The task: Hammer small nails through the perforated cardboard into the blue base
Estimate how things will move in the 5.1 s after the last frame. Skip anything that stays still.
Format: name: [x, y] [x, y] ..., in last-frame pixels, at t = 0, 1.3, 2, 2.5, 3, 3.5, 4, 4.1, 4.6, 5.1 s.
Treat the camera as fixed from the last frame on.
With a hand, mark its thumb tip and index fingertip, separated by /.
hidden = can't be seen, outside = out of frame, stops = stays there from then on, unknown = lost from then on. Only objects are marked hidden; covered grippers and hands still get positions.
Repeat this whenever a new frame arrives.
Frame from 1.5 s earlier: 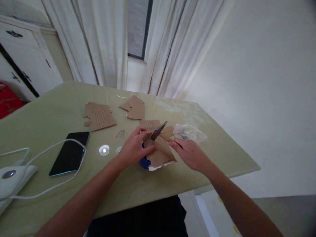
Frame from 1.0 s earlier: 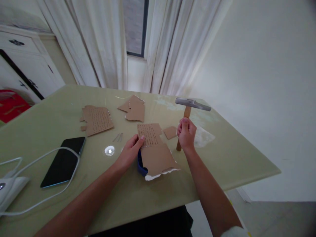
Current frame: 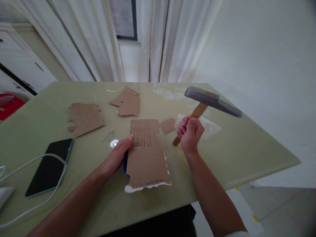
long perforated cardboard with torn white edge: [146, 152] [144, 158] [146, 158] [147, 156] stops
small metal nail: [107, 136] [107, 136] [107, 136] [107, 136] [107, 136] [139, 139] [146, 146] stops
left hand: [137, 135]/[143, 142] [137, 139]/[136, 150] [145, 146]/[145, 150] [134, 135]/[141, 148] [103, 135]/[103, 137] [136, 138]/[138, 138] [144, 145]/[145, 145] stops

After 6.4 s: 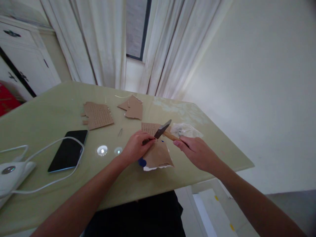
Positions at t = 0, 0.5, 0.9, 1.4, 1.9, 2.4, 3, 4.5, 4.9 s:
wooden-handled hammer: [170, 136] [172, 132] [173, 133] [167, 139] [169, 136] [181, 114] [194, 116] stops
small metal nail: [119, 132] [119, 132] [119, 132] [119, 132] [119, 132] [120, 132] [121, 132] [156, 139] [156, 139]
left hand: [153, 140]/[155, 142] [153, 140]/[155, 142] [153, 141]/[155, 142] [156, 145]/[154, 143] [157, 147]/[154, 135] [133, 128]/[131, 128] [120, 132]/[116, 135] [154, 139]/[156, 139] [155, 139]/[157, 139]
right hand: [174, 140]/[182, 151] [174, 137]/[182, 148] [174, 137]/[182, 149] [172, 143]/[179, 153] [170, 141]/[178, 152] [181, 117]/[178, 127] [193, 118]/[185, 126] stops

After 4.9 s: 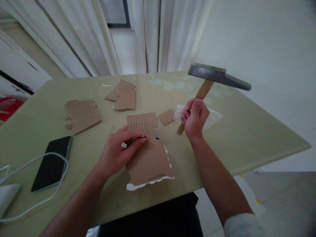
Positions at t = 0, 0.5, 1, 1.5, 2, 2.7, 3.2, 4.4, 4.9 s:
wooden-handled hammer: [204, 90] [204, 91] [203, 91] [170, 113] [168, 137] [164, 139] [170, 130] [209, 92] [210, 92]
small metal nail: [111, 130] [111, 130] [111, 130] [111, 130] [111, 130] [111, 130] [111, 130] [142, 132] [149, 137]
left hand: [143, 138]/[147, 138] [144, 138]/[148, 138] [146, 139]/[148, 140] [148, 140]/[149, 141] [148, 139]/[151, 141] [153, 145]/[152, 140] [157, 149]/[152, 136] [141, 134]/[139, 132] [146, 138]/[148, 137]
right hand: [200, 96]/[189, 109] [199, 96]/[189, 109] [201, 96]/[189, 109] [172, 119]/[179, 134] [174, 144]/[194, 161] [171, 146]/[186, 160] [172, 139]/[185, 153] [206, 98]/[193, 112] [207, 98]/[194, 112]

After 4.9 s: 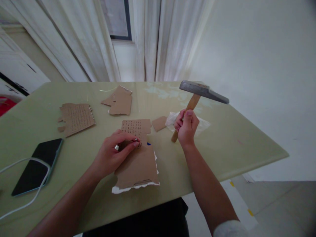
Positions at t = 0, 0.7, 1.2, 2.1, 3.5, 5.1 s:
wooden-handled hammer: [193, 103] [192, 103] [192, 103] [192, 103] [170, 125] [158, 143]
small metal nail: [138, 142] [139, 143] [140, 143] [140, 144] [145, 142] hidden
left hand: [136, 142]/[138, 142] [138, 142]/[140, 143] [138, 143]/[140, 144] [138, 143]/[141, 144] [142, 143]/[145, 144] [148, 153]/[141, 134]
right hand: [190, 108]/[181, 120] [189, 108]/[181, 119] [189, 108]/[181, 119] [189, 108]/[181, 119] [169, 130]/[177, 144] [161, 148]/[172, 162]

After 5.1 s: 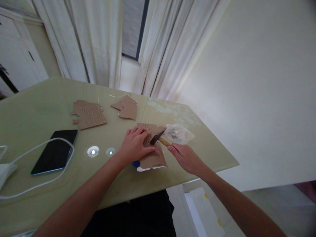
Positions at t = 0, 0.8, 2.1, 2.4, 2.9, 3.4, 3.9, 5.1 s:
wooden-handled hammer: [164, 142] [161, 139] [167, 132] [168, 137] [167, 136] [181, 137] stops
long perforated cardboard with torn white edge: [151, 146] [152, 146] [152, 148] [151, 146] [152, 140] [154, 140] [158, 137] [151, 137]
left hand: [156, 149]/[151, 135] [140, 130]/[145, 124] [144, 129]/[144, 136] [144, 128]/[144, 135] [138, 124]/[140, 128] [137, 123]/[145, 130] [149, 137]/[148, 136] [147, 143]/[141, 144]
right hand: [169, 144]/[175, 155] [163, 143]/[170, 154] [167, 133]/[167, 135] [168, 139]/[169, 138] [166, 134]/[166, 135] [157, 131]/[153, 133] [162, 127]/[157, 132] [162, 124]/[158, 122]

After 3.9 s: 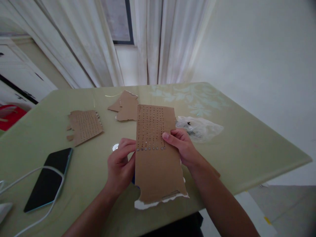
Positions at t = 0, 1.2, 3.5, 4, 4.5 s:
long perforated cardboard with torn white edge: [157, 153] [148, 150] [144, 143] [145, 145] [143, 150]
left hand: [145, 151]/[145, 149] [143, 161]/[137, 162] [147, 151]/[151, 151] [148, 154]/[145, 151] [145, 153]/[145, 151]
right hand: [163, 134]/[158, 139] [164, 125]/[160, 121] [155, 134]/[153, 133] [154, 134]/[154, 133] [162, 136]/[153, 140]

